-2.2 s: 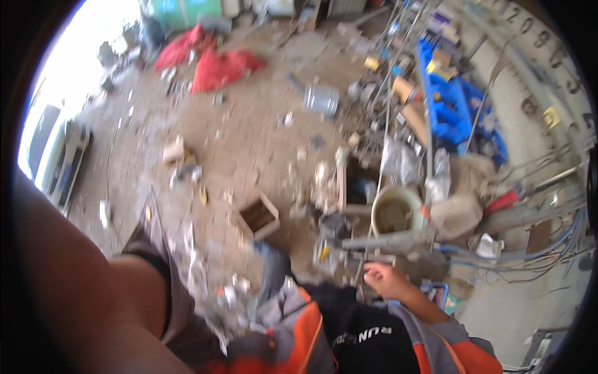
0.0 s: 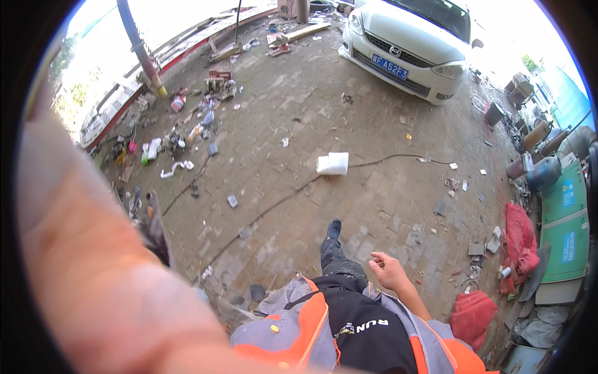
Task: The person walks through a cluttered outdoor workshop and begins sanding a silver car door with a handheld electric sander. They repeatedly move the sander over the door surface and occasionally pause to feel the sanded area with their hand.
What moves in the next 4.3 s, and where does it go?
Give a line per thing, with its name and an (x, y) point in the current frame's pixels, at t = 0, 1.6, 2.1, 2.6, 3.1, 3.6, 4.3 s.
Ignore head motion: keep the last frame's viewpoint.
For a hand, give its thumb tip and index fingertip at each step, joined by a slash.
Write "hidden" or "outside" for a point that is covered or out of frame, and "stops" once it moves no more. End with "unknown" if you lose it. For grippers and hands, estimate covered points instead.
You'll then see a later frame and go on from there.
right hand: (371, 263)/(373, 254) (336, 50)/(337, 53) (331, 39)/(333, 42) (341, 21)/(343, 24) (346, 11)/(347, 14) outside outside

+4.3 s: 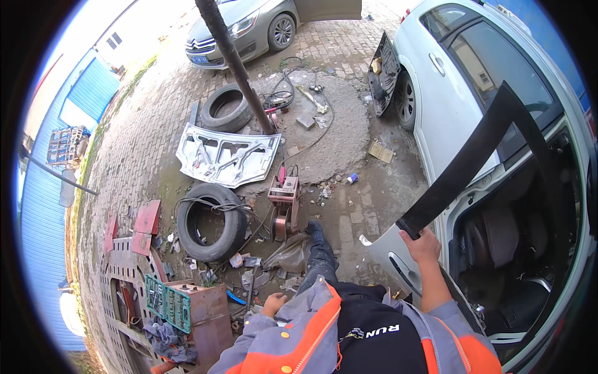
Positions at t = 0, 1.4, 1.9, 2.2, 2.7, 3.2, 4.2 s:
left hand: (286, 296)/(282, 295) (308, 83)/(305, 87) unknown

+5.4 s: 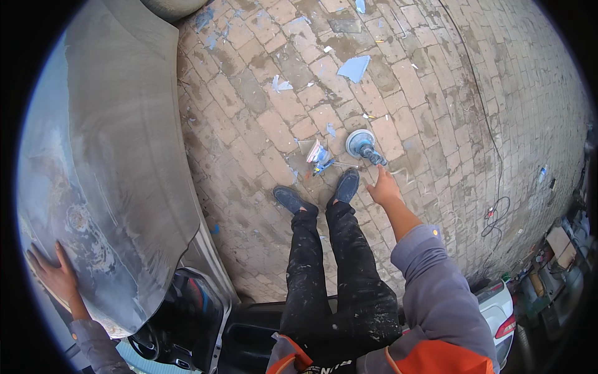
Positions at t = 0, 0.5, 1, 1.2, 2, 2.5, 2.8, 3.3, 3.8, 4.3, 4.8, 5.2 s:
blue and gray orbital sander: (363, 146) (362, 146) (354, 181) (319, 169) (92, 23) (118, 41) (109, 32) (53, 100) (45, 124) hidden hidden hidden
right hand: (368, 188)/(382, 166) (362, 161)/(375, 144) (374, 162)/(360, 169) (349, 139)/(327, 147) (88, 31)/outside (120, 49)/(167, 12) (113, 40)/(147, 5) (53, 113)/(67, 80) (43, 132)/(51, 104) unknown

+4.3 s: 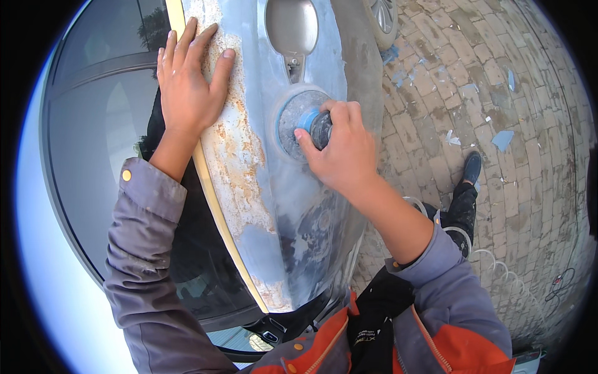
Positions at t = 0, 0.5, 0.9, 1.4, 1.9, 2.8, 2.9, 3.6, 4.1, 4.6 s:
blue and gray orbital sander: (310, 124) (312, 115) (319, 103) (312, 125) (319, 131) (317, 168) (302, 177) (304, 184) (323, 183) (335, 166)
right hand: (303, 135)/(325, 111) (305, 122)/(329, 99) (311, 108)/(338, 87) (310, 133)/(333, 110) (310, 141)/(334, 118) (306, 186)/(325, 162) (301, 193)/(318, 167) (300, 197)/(319, 174) (315, 196)/(338, 175) (329, 172)/(353, 156)

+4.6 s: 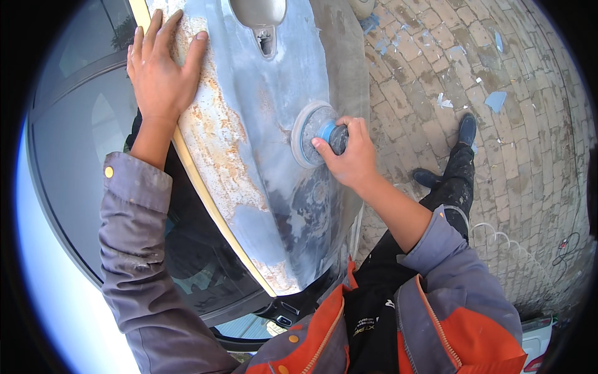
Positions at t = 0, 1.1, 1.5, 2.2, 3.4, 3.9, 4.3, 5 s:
blue and gray orbital sander: (322, 135) (340, 112) (301, 163) (308, 206) (328, 153) (321, 137) (334, 186) (326, 195)
right hand: (317, 142)/(340, 123) (333, 114)/(355, 104) (292, 182)/(311, 158) (303, 222)/(317, 202) (337, 169)/(333, 145) (333, 148)/(324, 134) (343, 196)/(337, 194) (335, 201)/(328, 202)

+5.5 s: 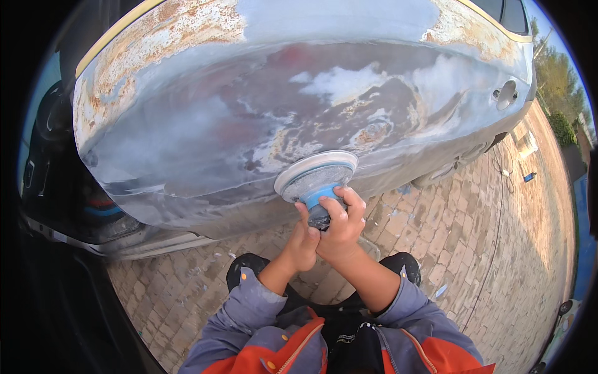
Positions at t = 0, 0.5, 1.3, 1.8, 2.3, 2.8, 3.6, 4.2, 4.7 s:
blue and gray orbital sander: (318, 187) (305, 179) (283, 158) (284, 173) (288, 187) (296, 191) (389, 139) (346, 146) (386, 140)
left hand: (313, 225)/(335, 207) (299, 230)/(315, 203) (269, 220)/(303, 179) (266, 231)/(306, 189) (278, 241)/(313, 205) (281, 234)/(317, 209) (280, 194)/(300, 147) (237, 202)/(232, 159) (258, 190)/(280, 144)
right hand: (301, 210)/(323, 197) (288, 206)/(304, 191) (270, 191)/(280, 160) (273, 208)/(281, 181) (277, 217)/(285, 201) (283, 217)/(291, 202) (370, 149)/(411, 137) (329, 166)/(369, 146) (367, 152)/(408, 140)

